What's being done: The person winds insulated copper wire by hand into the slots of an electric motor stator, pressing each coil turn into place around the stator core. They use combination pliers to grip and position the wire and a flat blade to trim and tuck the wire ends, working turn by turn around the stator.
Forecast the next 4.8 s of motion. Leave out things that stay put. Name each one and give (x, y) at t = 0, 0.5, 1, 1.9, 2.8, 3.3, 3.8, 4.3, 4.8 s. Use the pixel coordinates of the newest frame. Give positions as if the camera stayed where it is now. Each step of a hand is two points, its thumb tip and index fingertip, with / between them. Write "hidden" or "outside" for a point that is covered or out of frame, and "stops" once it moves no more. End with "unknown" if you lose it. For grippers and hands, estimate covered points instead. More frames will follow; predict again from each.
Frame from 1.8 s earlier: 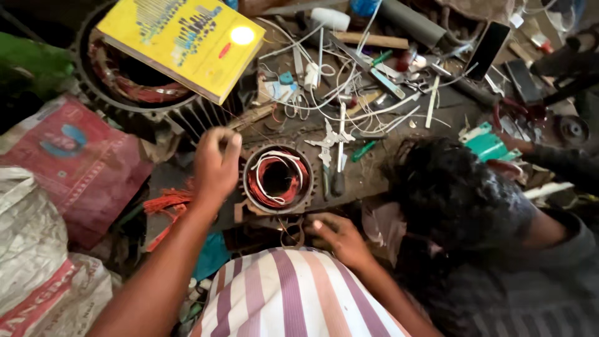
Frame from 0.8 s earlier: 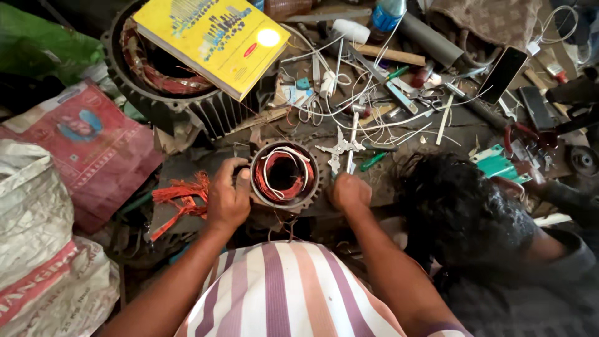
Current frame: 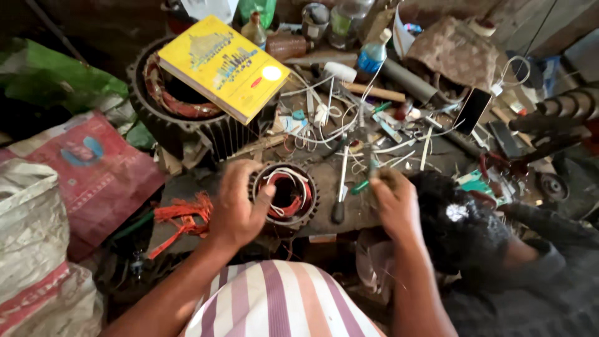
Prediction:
combination pliers with green handles: (369, 154) (361, 168) (383, 204) (371, 219) (359, 204) (351, 197) stops
left hand: (271, 186)/(259, 167) (313, 199)/(309, 201) (333, 239)/(331, 233) (329, 258)/(307, 258) (323, 256)/(304, 248) (322, 257)/(298, 245) (316, 257)/(296, 237) (311, 252)/(293, 234) (310, 253)/(295, 232)
right hand: (374, 181)/(372, 180) (382, 220)/(370, 207) (363, 275)/(338, 206) (357, 281)/(336, 225) (355, 265)/(334, 228) (357, 267)/(323, 219) (360, 266)/(326, 211) (364, 269)/(332, 211) (369, 270)/(333, 211)

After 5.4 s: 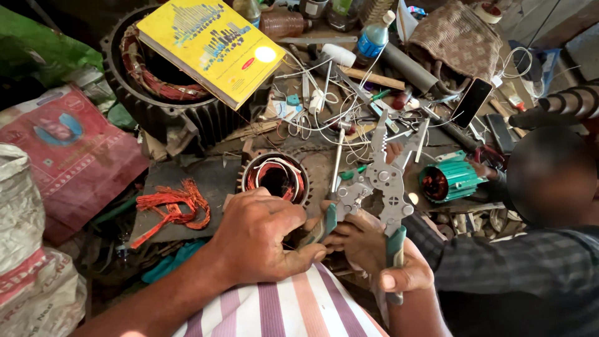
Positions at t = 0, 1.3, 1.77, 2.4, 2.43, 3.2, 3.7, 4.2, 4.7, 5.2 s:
combination pliers with green handles: (374, 191) (400, 175) (349, 165) (307, 149) (307, 148) (285, 142) (318, 110) (301, 115) stops
left hand: (319, 256)/(297, 231) (316, 253)/(298, 232) (328, 195)/(314, 168) (350, 196)/(340, 168) (354, 195)/(344, 167) (350, 153)/(326, 110) (296, 196)/(283, 171) (307, 213)/(298, 199) (343, 225)/(346, 209) (334, 223)/(330, 213)
right hand: (390, 281)/(334, 203) (421, 268)/(385, 193) (385, 211)/(368, 184) (385, 190)/(340, 151) (385, 190)/(341, 150) (333, 183)/(318, 145) (339, 111)/(337, 112) (336, 105)/(331, 103) (335, 143)/(335, 145) (379, 108)/(386, 101)

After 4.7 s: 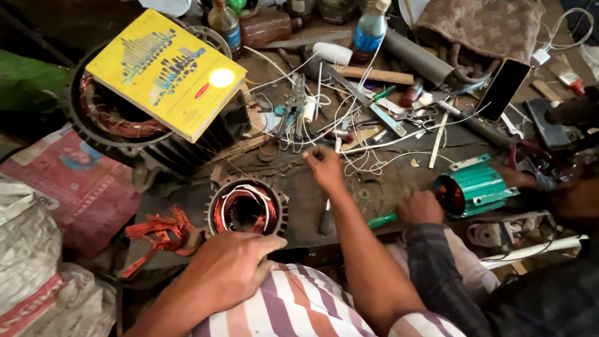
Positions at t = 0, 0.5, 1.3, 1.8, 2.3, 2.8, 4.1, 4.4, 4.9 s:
flat hacksaw blade: (365, 100) (365, 100) (406, 94) (298, 182) (290, 214) (291, 288) (328, 330) (365, 330) (313, 309)
left hand: (274, 266)/(282, 244) (255, 267)/(253, 253) (205, 255)/(184, 243) (208, 248)/(198, 235) (180, 219)/(183, 210) outside/(175, 331) outside outside (214, 334)/(214, 311)
right hand: (301, 147)/(303, 149) (362, 98)/(371, 88) (389, 113)/(415, 97) (278, 210)/(289, 207) (264, 252)/(279, 250) (284, 319)/(277, 321) outside outside outside

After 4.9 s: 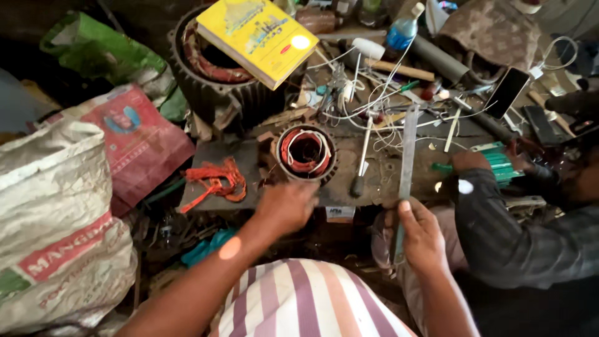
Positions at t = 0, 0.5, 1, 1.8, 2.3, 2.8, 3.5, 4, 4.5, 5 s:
flat hacksaw blade: (405, 185) (384, 135) (381, 113) (404, 129) (378, 132) (381, 132) (361, 134) (374, 154) (348, 146) (345, 150)
left hand: (315, 200)/(314, 183) (309, 153)/(307, 140) (335, 133)/(333, 133) (354, 137)/(353, 135) (347, 147)/(349, 144) (331, 146)/(334, 143) (322, 151)/(325, 148) stops
right hand: (402, 204)/(388, 207) (365, 160)/(370, 152) (367, 129)/(366, 128) (389, 130)/(387, 126) (362, 154)/(363, 156) (356, 157)/(358, 161) (352, 151)/(354, 148) (353, 168)/(353, 164) (340, 161)/(343, 157) (341, 163)/(345, 159)

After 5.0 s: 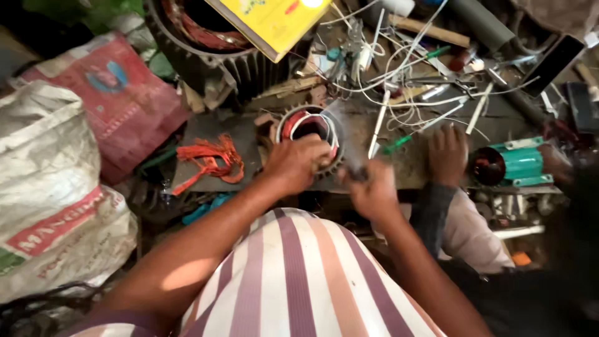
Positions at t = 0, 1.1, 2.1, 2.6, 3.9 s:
flat hacksaw blade: (351, 154) (376, 156) (343, 139) (352, 163) (325, 154)
left hand: (321, 161)/(327, 158) (316, 169)/(324, 166) (325, 155)/(332, 150) (311, 161)/(314, 158) (305, 153)/(311, 147)
right hand: (345, 170)/(351, 165) (377, 167)/(366, 166) (340, 162)/(345, 137) (350, 173)/(356, 150) (321, 170)/(332, 150)

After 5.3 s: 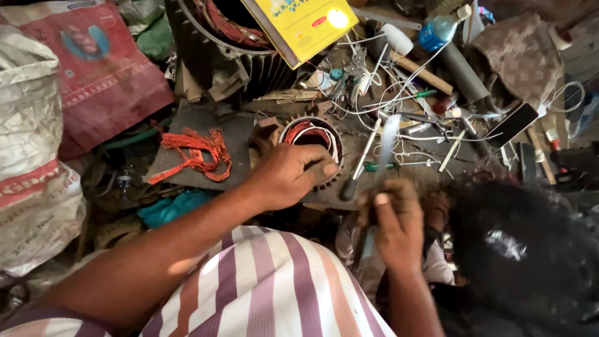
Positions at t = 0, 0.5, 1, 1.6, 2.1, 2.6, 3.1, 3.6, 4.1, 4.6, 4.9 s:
flat hacksaw blade: (380, 183) (339, 179) (336, 186) (333, 165) (436, 164) (333, 173) (395, 168) (359, 155) (360, 152) (380, 146) (353, 164)
left hand: (339, 180)/(335, 174) (289, 197)/(302, 189) (303, 207)/(317, 194) (319, 172)/(318, 169) (320, 171)/(321, 169) (318, 171)/(320, 168) (310, 170)/(322, 167) (314, 161)/(327, 158) (317, 164)/(327, 160) (315, 167)/(325, 166) (331, 162)/(332, 157)
right hand: (377, 195)/(379, 185) (340, 194)/(341, 168) (321, 189)/(314, 166) (327, 174)/(332, 160) (407, 179)/(402, 174) (323, 174)/(333, 157) (381, 181)/(390, 155) (349, 179)/(341, 152) (338, 176)/(324, 164) (368, 163)/(377, 132) (360, 182)/(356, 159)

